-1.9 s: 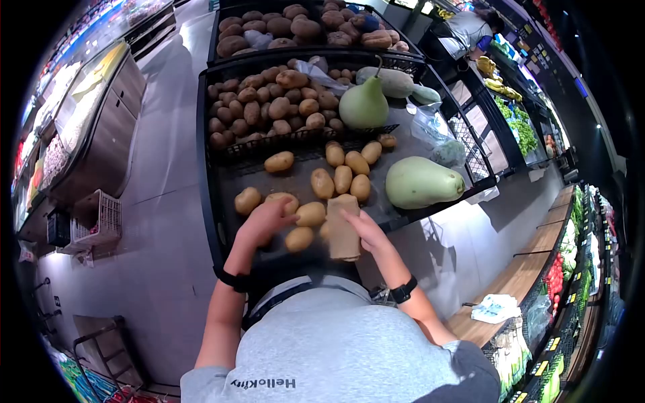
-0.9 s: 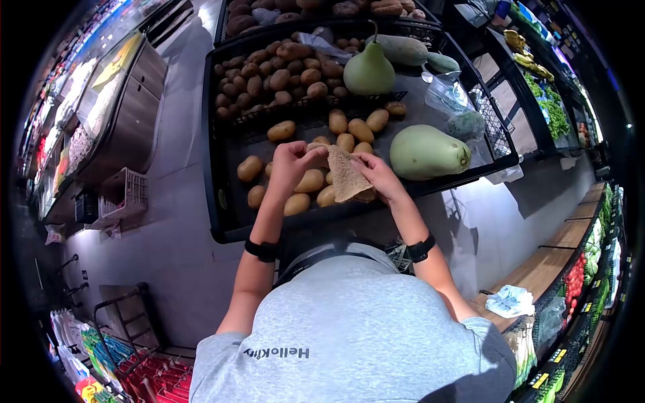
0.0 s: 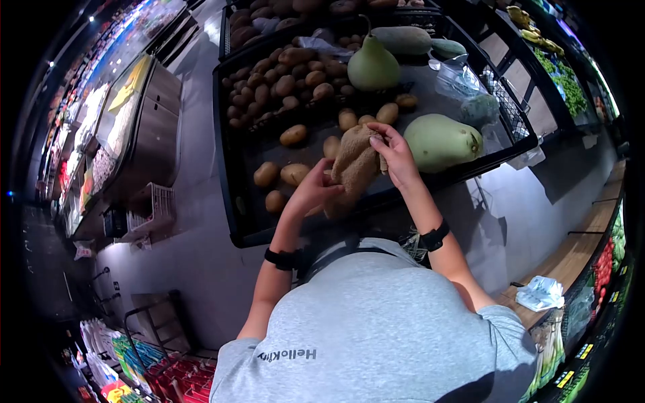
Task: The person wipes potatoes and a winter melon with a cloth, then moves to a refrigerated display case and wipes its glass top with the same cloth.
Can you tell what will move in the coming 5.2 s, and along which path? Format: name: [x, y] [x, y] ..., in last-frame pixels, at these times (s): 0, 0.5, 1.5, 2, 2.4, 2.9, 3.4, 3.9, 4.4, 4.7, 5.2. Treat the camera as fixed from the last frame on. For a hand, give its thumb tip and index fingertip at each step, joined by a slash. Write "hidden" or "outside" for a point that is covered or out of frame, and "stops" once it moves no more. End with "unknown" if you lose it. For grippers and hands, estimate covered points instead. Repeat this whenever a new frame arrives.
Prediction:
tan cleaning cloth: [355, 166] [347, 169] [391, 167] [451, 190] [497, 164] [487, 68] [389, 22] [401, 57] [408, 84] [360, 47] [383, 51]
left hand: [344, 180]/[342, 166] [339, 163]/[340, 152] [364, 173]/[372, 157] [422, 173]/[429, 152] [430, 150]/[429, 124] [360, 51]/[352, 42] [374, 27]/[375, 34] [371, 30]/[370, 33] [380, 35]/[371, 35] stops
right hand: [373, 135]/[368, 122] [367, 168]/[365, 145] [411, 173]/[412, 145] [466, 191]/[460, 183] [516, 160]/[510, 155] [506, 56]/[498, 53] [393, 12]/[395, 15] [377, 36]/[374, 42] [397, 62]/[398, 70] [376, 37]/[374, 40] [407, 69]/[406, 75]

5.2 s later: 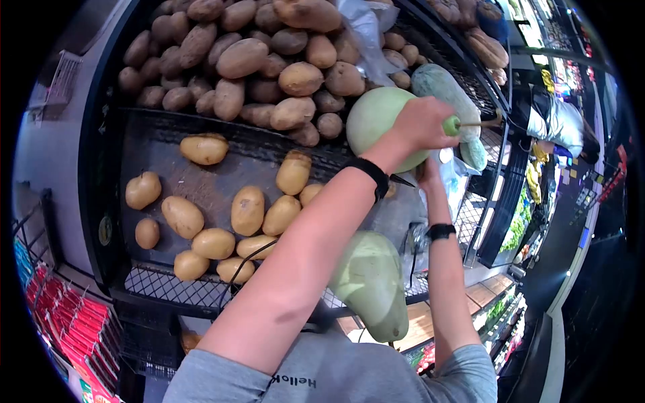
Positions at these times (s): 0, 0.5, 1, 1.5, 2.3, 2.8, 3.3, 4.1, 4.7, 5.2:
tan cleaning cloth: [430, 128] [444, 164] [451, 164] [377, 124] [428, 171] [435, 169] [386, 304] [280, 335] [168, 324] [91, 331]
pear-shaped green gourd with long stem: [388, 127] [406, 124] [407, 121] [413, 113] [402, 128] [393, 140] [403, 138] stops
left hand: [458, 135]/[446, 118] [482, 132]/[474, 116] [483, 134]/[474, 118] [478, 131]/[471, 116] [464, 123]/[454, 94] [449, 144]/[443, 122] [383, 318]/[384, 295] [269, 339]/[266, 328] [164, 335]/[150, 320] [102, 345]/[99, 336]
right hand: [422, 147]/[413, 146] [427, 168]/[431, 163] [397, 170]/[408, 152] [381, 165]/[373, 146] [433, 171]/[426, 169] [423, 179]/[434, 164] [403, 310]/[396, 287] outside [188, 327]/[168, 315] [110, 343]/[84, 319]

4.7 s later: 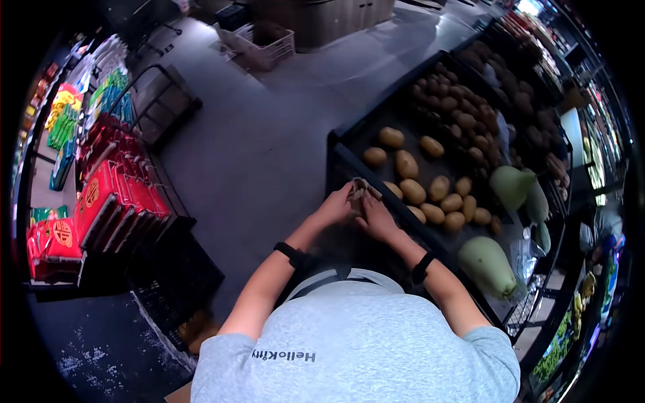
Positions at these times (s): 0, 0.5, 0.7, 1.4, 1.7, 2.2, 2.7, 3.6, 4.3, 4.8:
tan cleaning cloth: [360, 194] [315, 124] [302, 107] [321, 52] [367, 60] [419, 39] [458, 40] [471, 40] [477, 35] [481, 30]
left hand: [347, 199]/[355, 177] [304, 137]/[323, 130] [299, 105]/[312, 100] [313, 46]/[322, 47] [358, 53]/[366, 57] [419, 35]/[424, 39] [453, 42]/[460, 39] [463, 38]/[467, 38] [469, 33]/[472, 34] [477, 26]/[483, 29]
right hand: [360, 217]/[365, 191] [322, 143]/[318, 116] [308, 116]/[305, 108] [333, 55]/[345, 54] [388, 67]/[394, 67] [426, 38]/[438, 47] [459, 45]/[467, 44] [468, 41]/[476, 38] [476, 36]/[481, 33] [483, 32]/[484, 34]

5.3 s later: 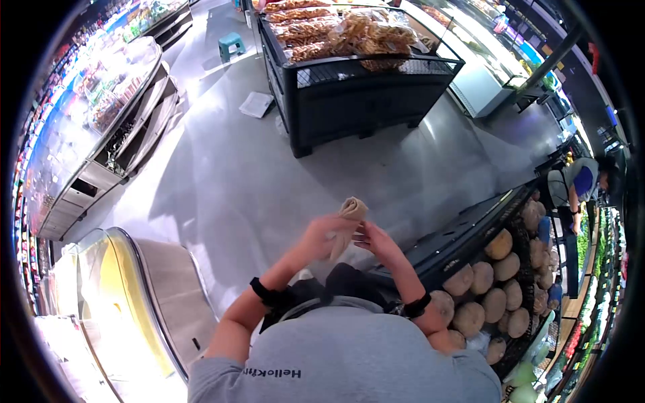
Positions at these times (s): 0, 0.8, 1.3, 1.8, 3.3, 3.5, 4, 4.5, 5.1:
tan cleaning cloth: [347, 224] [304, 92] [287, 64] [313, 61] [353, 56] [354, 55] [328, 58] [290, 56] [287, 57]
left hand: [346, 238]/[357, 220] [289, 94]/[291, 88] [285, 62]/[287, 59] [299, 61]/[303, 56] [340, 64]/[340, 57] [341, 65]/[341, 57] [314, 66]/[316, 59] [287, 61]/[291, 52] [295, 62]/[288, 58]
right hand: [365, 222]/[354, 220] [315, 80]/[315, 72] [295, 68]/[292, 62] [324, 69]/[325, 60] [344, 56]/[344, 50] [345, 58]/[347, 51] [323, 71]/[321, 54] [287, 71]/[288, 59] [287, 71]/[283, 61]

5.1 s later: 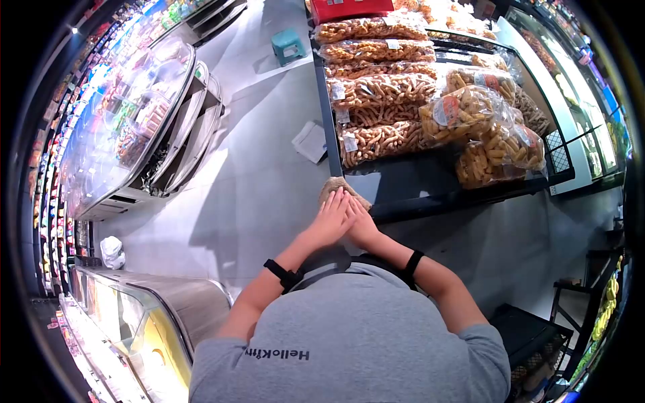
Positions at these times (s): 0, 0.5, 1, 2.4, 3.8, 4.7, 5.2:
tan cleaning cloth: [343, 191] [336, 165] [335, 159] [327, 115] [319, 64] [328, 120] [342, 181]
left hand: [354, 214]/[345, 190] [347, 186]/[341, 164] [345, 186]/[341, 164] [337, 129]/[330, 115] [325, 74]/[325, 63] [331, 144]/[342, 127] [327, 200]/[347, 187]
right hand: [339, 220]/[336, 198] [326, 197]/[326, 170] [325, 188]/[328, 163] [322, 149]/[321, 120] [314, 81]/[319, 64] [327, 140]/[337, 129] [333, 201]/[347, 190]

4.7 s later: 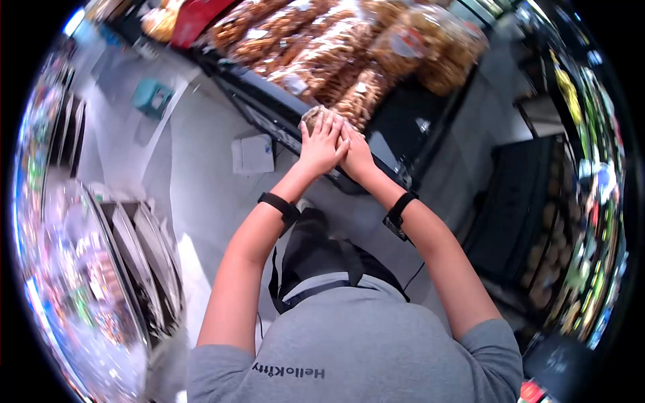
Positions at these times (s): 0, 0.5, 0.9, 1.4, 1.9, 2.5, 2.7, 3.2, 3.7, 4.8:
tan cleaning cloth: [319, 119] [388, 165] [399, 182] [412, 187] [438, 190] [441, 151] [446, 146] [462, 107] [470, 80] [484, 41]
left hand: [347, 140]/[339, 116] [395, 192]/[399, 166] [390, 200]/[398, 172] [403, 197]/[415, 177] [439, 173]/[431, 165] [436, 175]/[445, 148] [438, 174]/[447, 140] [452, 123]/[453, 104] [466, 95]/[466, 78] [490, 56]/[485, 41]
right hand: [336, 139]/[336, 121] [390, 188]/[395, 169] [413, 197]/[408, 177] [416, 188]/[412, 188] [451, 178]/[446, 173] [447, 148]/[449, 129] [452, 144]/[455, 125] [466, 125]/[464, 105] [480, 93]/[474, 79] [487, 47]/[483, 41]

